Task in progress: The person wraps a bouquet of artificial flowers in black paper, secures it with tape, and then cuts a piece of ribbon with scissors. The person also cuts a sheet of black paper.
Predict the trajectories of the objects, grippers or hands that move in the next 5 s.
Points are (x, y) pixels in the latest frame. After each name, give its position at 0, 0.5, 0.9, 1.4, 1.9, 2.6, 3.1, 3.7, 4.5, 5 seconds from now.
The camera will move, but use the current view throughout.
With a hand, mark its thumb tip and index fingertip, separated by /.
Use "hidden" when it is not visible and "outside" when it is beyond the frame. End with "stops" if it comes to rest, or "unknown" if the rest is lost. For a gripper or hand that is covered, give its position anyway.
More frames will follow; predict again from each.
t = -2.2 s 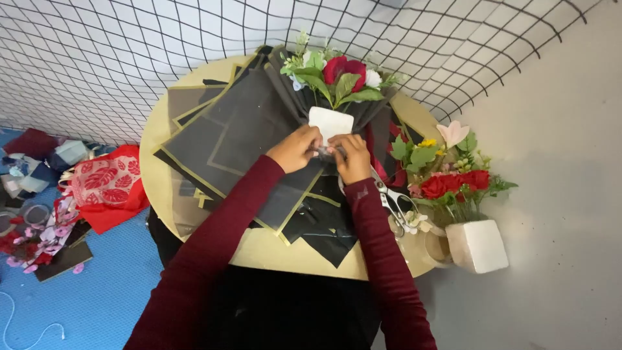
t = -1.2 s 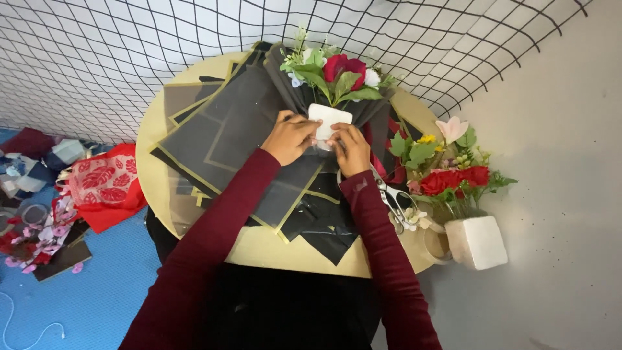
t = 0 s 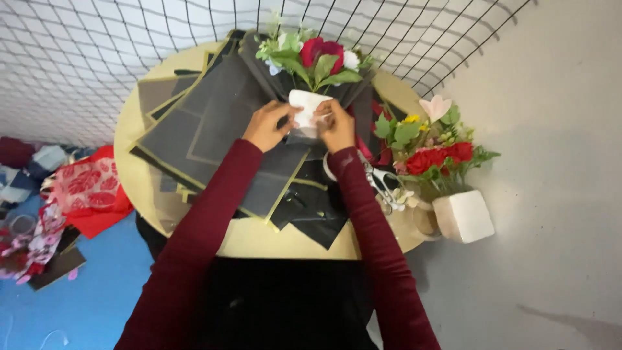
silver scissors: (374, 177) (374, 177) (374, 177) (374, 177) (374, 177) (374, 177) (374, 177) (374, 177) (374, 177) (367, 166)
left hand: (294, 125)/(289, 124) (290, 146)/(299, 120) (288, 142)/(298, 120) (288, 147)/(280, 115) (286, 140)/(277, 127) (282, 139)/(284, 131) (287, 139)/(281, 126) (293, 141)/(274, 138) (285, 130)/(273, 133) (325, 161)/(316, 148)
right hand: (316, 121)/(319, 110) (309, 146)/(309, 117) (308, 153)/(308, 118) (290, 132)/(311, 122) (296, 128)/(316, 120) (296, 130)/(315, 121) (297, 127)/(314, 121) (296, 128)/(312, 122) (344, 136)/(350, 129) (371, 185)/(382, 173)

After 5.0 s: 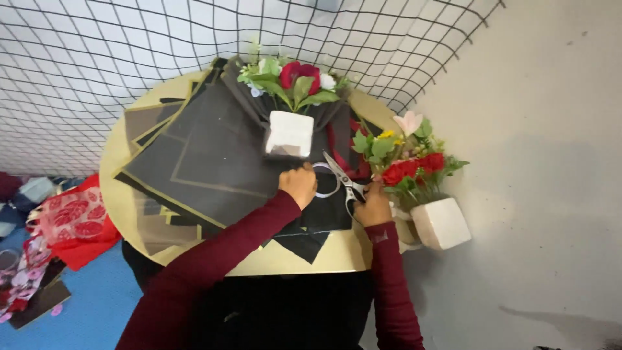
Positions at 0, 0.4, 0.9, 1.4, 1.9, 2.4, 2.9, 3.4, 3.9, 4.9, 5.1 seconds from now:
roll of clear tape: (324, 180) (331, 164) (319, 140) (325, 143) (321, 145) (321, 149) (321, 147) (319, 149) (312, 151) (321, 149) (320, 150)
silver scissors: (349, 184) (375, 196) (334, 151) (338, 148) (334, 155) (332, 152) (325, 150) (322, 153) (315, 155) (328, 152) (325, 153)
left hand: (312, 181)/(304, 169) (330, 172)/(326, 161) (317, 142)/(316, 137) (317, 159)/(323, 147) (316, 152)/(318, 151) (310, 162)/(317, 156) (307, 161)/(321, 152) (305, 160)/(319, 152) (310, 158)/(308, 160) (310, 164)/(319, 162) (309, 163)/(319, 160)
right hand: (357, 203)/(366, 191) (359, 183)/(373, 176) (304, 163)/(335, 132) (308, 166)/(341, 141) (305, 164)/(335, 138) (305, 168)/(338, 145) (299, 165)/(329, 150) (301, 168)/(329, 149) (303, 171)/(311, 167) (302, 164)/(331, 149) (300, 166)/(333, 151)

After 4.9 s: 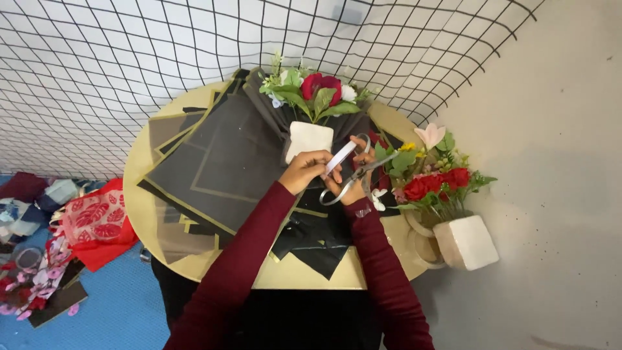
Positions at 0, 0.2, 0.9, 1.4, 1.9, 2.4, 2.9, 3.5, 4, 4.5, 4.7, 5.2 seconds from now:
roll of clear tape: (340, 157) (339, 158) (340, 165) (347, 164) (346, 163) (342, 161) (322, 144) (321, 149) (331, 175) (335, 185) (335, 188) (330, 195)
silver scissors: (360, 171) (358, 172) (359, 180) (375, 157) (373, 153) (373, 153) (364, 170) (363, 167) (383, 159) (381, 157) (379, 157) (384, 153)
left hand: (328, 173)/(338, 171) (327, 172)/(338, 169) (332, 168)/(334, 153) (327, 176)/(328, 170) (322, 167)/(326, 172) (326, 173)/(334, 167) (326, 166)/(331, 156) (332, 169)/(337, 140) (338, 199)/(346, 150) (348, 198)/(346, 160) (346, 190)/(336, 170) (344, 190)/(345, 178)
right hand: (319, 171)/(350, 157) (318, 174)/(352, 159) (333, 180)/(352, 152) (355, 160)/(364, 143) (354, 157)/(361, 144) (362, 148)/(363, 141) (328, 159)/(353, 160) (342, 157)/(349, 158) (352, 159)/(369, 154) (351, 161)/(369, 154) (351, 161)/(369, 152) (382, 142)/(375, 148)

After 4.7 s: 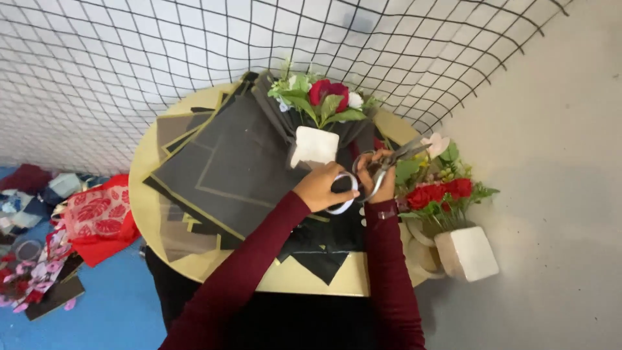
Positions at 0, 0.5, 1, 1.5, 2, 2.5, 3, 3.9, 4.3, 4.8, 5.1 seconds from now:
roll of clear tape: (341, 193) (336, 201) (329, 169) (318, 189) (304, 173) (299, 172) (307, 165) (314, 147) (306, 151) (276, 180) (276, 180)
silver scissors: (386, 164) (392, 161) (410, 123) (398, 117) (397, 142) (367, 168) (361, 165) (371, 160) (355, 162) (310, 173) (291, 195)
strip of clear tape: hidden hidden hidden hidden hidden hidden hidden hidden hidden (288, 126) (317, 133)
left hand: (352, 195)/(343, 175) (350, 196)/(351, 184) (347, 165)/(353, 144) (338, 182)/(352, 139) (317, 172)/(341, 120) (311, 179)/(342, 129) (319, 158)/(343, 125) (312, 138)/(322, 96) (320, 129)/(321, 77) (282, 119)/(285, 89) (308, 122)/(320, 96)
right hand: (358, 167)/(376, 159) (390, 149)/(383, 155) (372, 123)/(401, 110) (364, 133)/(384, 111) (376, 169)/(380, 146) (365, 210)/(353, 183) (367, 208)/(355, 183) (363, 215)/(364, 169) (350, 206)/(354, 172) (315, 192)/(309, 178) (296, 202)/(292, 183)

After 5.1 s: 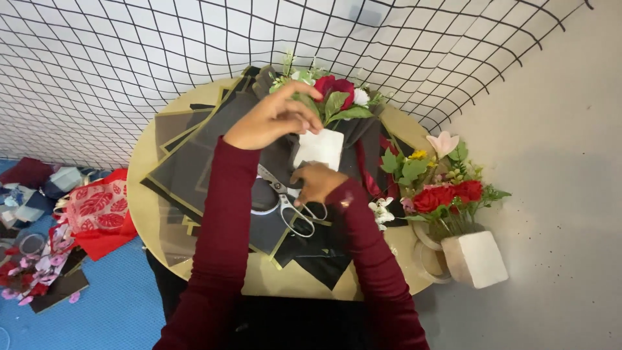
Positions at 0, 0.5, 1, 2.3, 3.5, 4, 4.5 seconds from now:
strip of clear tape: (317, 133) (341, 125) (349, 110) (351, 127) (357, 117) (351, 126) (350, 129)
left hand: (308, 122)/(320, 94) (313, 122)/(337, 93) (318, 118)/(348, 103) (330, 136)/(359, 126) (339, 118)/(340, 106) (342, 128)/(345, 114) (345, 134)/(348, 118)
right hand: (296, 203)/(292, 183) (353, 135)/(353, 116) (370, 129)/(371, 123) (352, 125)/(396, 86) (376, 126)/(380, 118) (359, 130)/(365, 121) (351, 130)/(358, 123)

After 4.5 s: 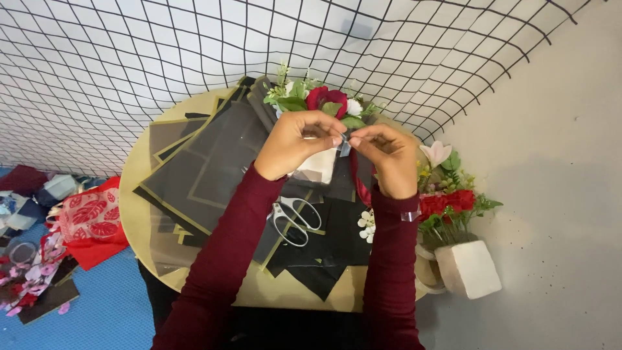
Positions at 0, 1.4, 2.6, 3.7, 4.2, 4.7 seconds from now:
strip of clear tape: (346, 139) (343, 144) (299, 162) (303, 161) hidden hidden
left hand: (341, 144)/(344, 128) (339, 155)/(345, 137) (284, 170)/(297, 153) (297, 177)/(294, 151) (295, 178)/(295, 150) (298, 178)/(296, 145)
right hand: (347, 140)/(354, 133) (343, 141)/(356, 115) (303, 170)/(304, 163) (298, 163)/(307, 148) (296, 162)/(305, 146) (299, 172)/(305, 150)

